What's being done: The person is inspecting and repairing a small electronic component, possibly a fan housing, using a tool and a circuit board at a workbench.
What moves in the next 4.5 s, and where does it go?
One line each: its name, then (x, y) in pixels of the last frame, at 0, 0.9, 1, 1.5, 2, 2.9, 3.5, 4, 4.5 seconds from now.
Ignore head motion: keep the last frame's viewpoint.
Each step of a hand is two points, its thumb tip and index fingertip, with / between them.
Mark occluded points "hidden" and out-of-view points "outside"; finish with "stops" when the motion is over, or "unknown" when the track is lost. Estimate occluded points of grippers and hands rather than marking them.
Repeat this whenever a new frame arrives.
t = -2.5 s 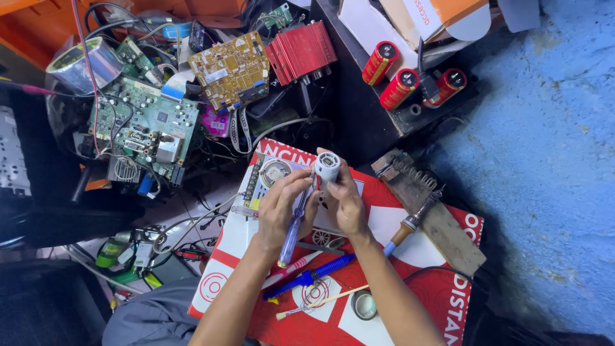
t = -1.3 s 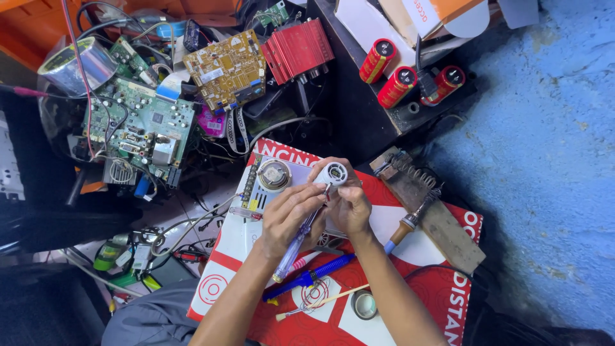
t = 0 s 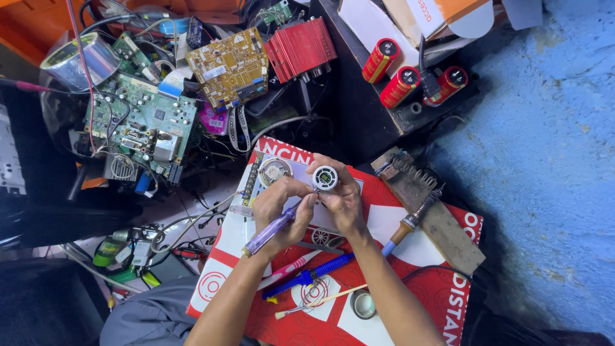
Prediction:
purple tester screwdriver: (272, 229) (274, 223) (275, 224) (274, 221) (284, 230) (271, 217) (278, 231) (283, 229) (283, 229)
right hand: (322, 194)/(316, 158) (322, 184)/(315, 161) (322, 182)/(316, 161) (322, 177)/(313, 165) (323, 176)/(315, 168) (332, 178)/(314, 167) (333, 183)/(312, 170) (342, 185)/(323, 176) (332, 176)/(314, 169)

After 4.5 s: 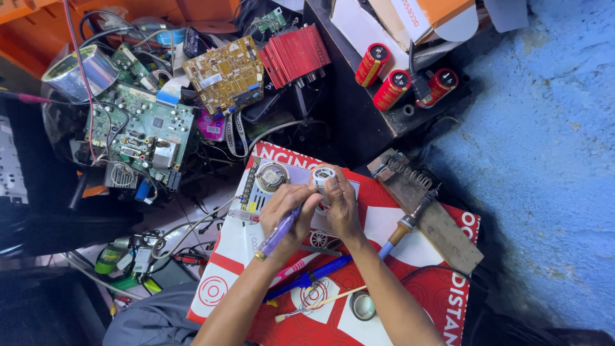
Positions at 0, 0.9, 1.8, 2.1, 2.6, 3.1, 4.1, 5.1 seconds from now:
white cylindrical fan housing: (324, 185) (330, 195) (310, 189) (306, 193) (322, 195) (323, 191) (328, 181) (319, 188)
purple tester screwdriver: (280, 233) (298, 258) (233, 183) (230, 182) (282, 247) (275, 260) (329, 232) (249, 237)
left hand: (320, 193)/(317, 191) (329, 217)/(326, 209) (283, 171)/(280, 177) (281, 172)/(280, 176) (319, 210)/(317, 201) (313, 213)/(304, 204) (321, 201)/(320, 194) (278, 208)/(288, 184)
right hand: (328, 180)/(310, 173) (335, 181)/(320, 178) (330, 186)/(299, 163) (331, 193)/(298, 165) (332, 185)/(309, 170) (332, 174)/(306, 175) (329, 184)/(320, 162) (321, 190)/(305, 161)

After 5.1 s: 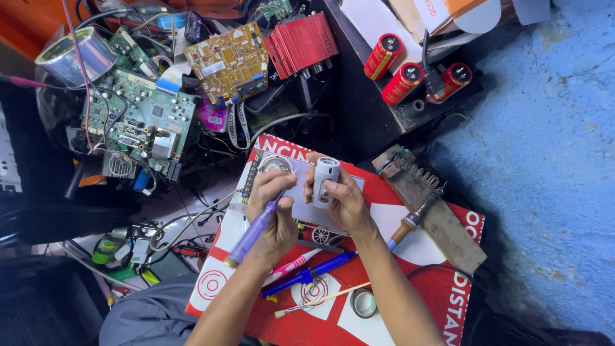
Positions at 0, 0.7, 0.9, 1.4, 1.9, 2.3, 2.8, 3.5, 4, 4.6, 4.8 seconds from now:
white cylindrical fan housing: (325, 182) (324, 180) (327, 180) (328, 187) (326, 184) (327, 181) (331, 174) (331, 192) (337, 198) (332, 202) (324, 191)
purple tester screwdriver: (255, 231) (281, 230) (289, 235) (289, 228) (292, 232) (299, 243) (315, 249) (271, 219) (275, 226) (278, 224) (280, 223)
left hand: (285, 202)/(295, 177) (325, 196)/(318, 195) (326, 199)/(322, 196) (328, 193)/(321, 196) (327, 196)/(325, 195) (326, 201)/(330, 198) (339, 207)/(339, 208) (305, 186)/(310, 179) (315, 192)/(317, 179) (317, 193)/(323, 177) (318, 197)/(318, 171)
right hand: (327, 184)/(311, 154) (336, 177)/(320, 162) (330, 183)/(315, 163) (335, 177)/(315, 168) (331, 186)/(327, 175) (329, 187)/(331, 176) (333, 180)/(330, 168) (342, 175)/(313, 176) (353, 175)/(317, 193) (343, 188)/(313, 189) (329, 197)/(316, 181)

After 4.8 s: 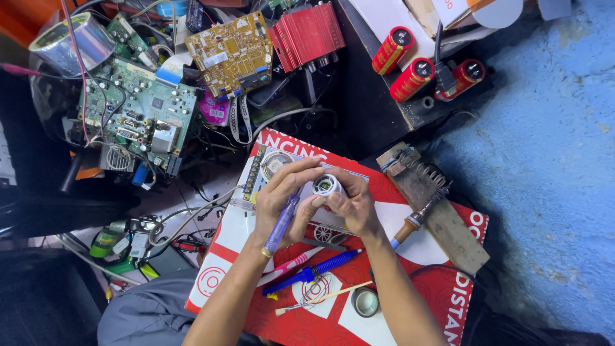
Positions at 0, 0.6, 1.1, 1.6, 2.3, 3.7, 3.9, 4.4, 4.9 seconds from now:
white cylindrical fan housing: (328, 189) (337, 188) (339, 193) (338, 201) (335, 203) (343, 197) stops
purple tester screwdriver: (283, 223) (281, 225) (284, 229) (279, 225) (282, 228) (306, 243) stops
left hand: (323, 196)/(323, 170) (325, 198)/(325, 169) (324, 188)/(326, 172) (325, 192)/(332, 169) (326, 206)/(337, 173) (337, 211)/(339, 175) (338, 211)/(338, 175) (336, 207)/(335, 172) (337, 209)/(337, 169)
right hand: (332, 195)/(319, 178) (343, 185)/(324, 176) (350, 170)/(322, 183) (342, 174)/(318, 200) (334, 187)/(318, 195) (329, 211)/(338, 190) (330, 209)/(337, 189) (334, 206)/(337, 186) (335, 207)/(338, 182)

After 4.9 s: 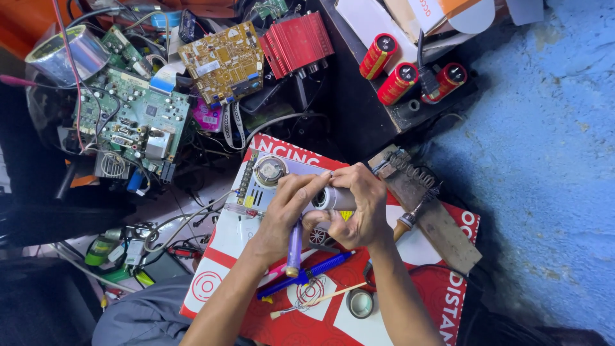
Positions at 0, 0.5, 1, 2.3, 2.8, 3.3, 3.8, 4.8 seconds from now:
white cylindrical fan housing: (332, 199) (324, 195) (329, 197) (329, 182) stops
purple tester screwdriver: (295, 245) (284, 238) (287, 228) (277, 224) (288, 228) (292, 234) (267, 201) (273, 209)
left hand: (329, 213)/(329, 174) (314, 208)/(320, 172) (314, 194)/(311, 181) (319, 196)/(317, 194) (321, 196)/(320, 197) (324, 196)/(328, 200) (313, 186)/(310, 186) (315, 191)/(311, 192)
right hand: (327, 211)/(330, 187) (314, 206)/(309, 170) (345, 198)/(315, 170) (348, 167)/(321, 157) (349, 166)/(323, 157) (343, 167)/(321, 163) (338, 171)/(316, 165) (342, 168)/(319, 161)

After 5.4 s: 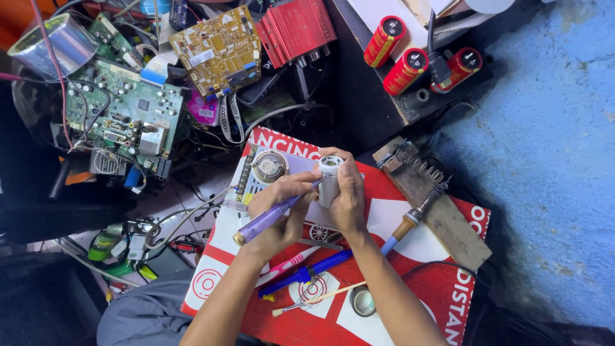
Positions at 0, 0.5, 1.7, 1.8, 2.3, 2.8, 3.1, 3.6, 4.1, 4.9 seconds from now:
white cylindrical fan housing: (329, 180) (329, 178) (303, 182) (302, 182) (311, 182) (325, 189) stops
purple tester screwdriver: (270, 216) (270, 226) (284, 174) (282, 175) (289, 168) (291, 160) (262, 151) (254, 210) (264, 217) (269, 221)
left hand: (314, 191)/(313, 189) (316, 196)/(318, 196) (308, 181)/(302, 171) (302, 181)/(301, 176) (303, 173)/(305, 168) (303, 176)/(306, 171) (277, 169)/(288, 162) (307, 194)/(290, 194) (313, 194)/(293, 194) (319, 195)/(305, 194)
right hand: (347, 164)/(324, 152) (348, 164)/(322, 154) (295, 188)/(309, 167) (290, 191)/(301, 167) (302, 194)/(308, 165) (335, 180)/(308, 167) (332, 169)/(306, 172) (332, 176)/(317, 167) (316, 187)/(325, 165) (330, 177)/(315, 165)

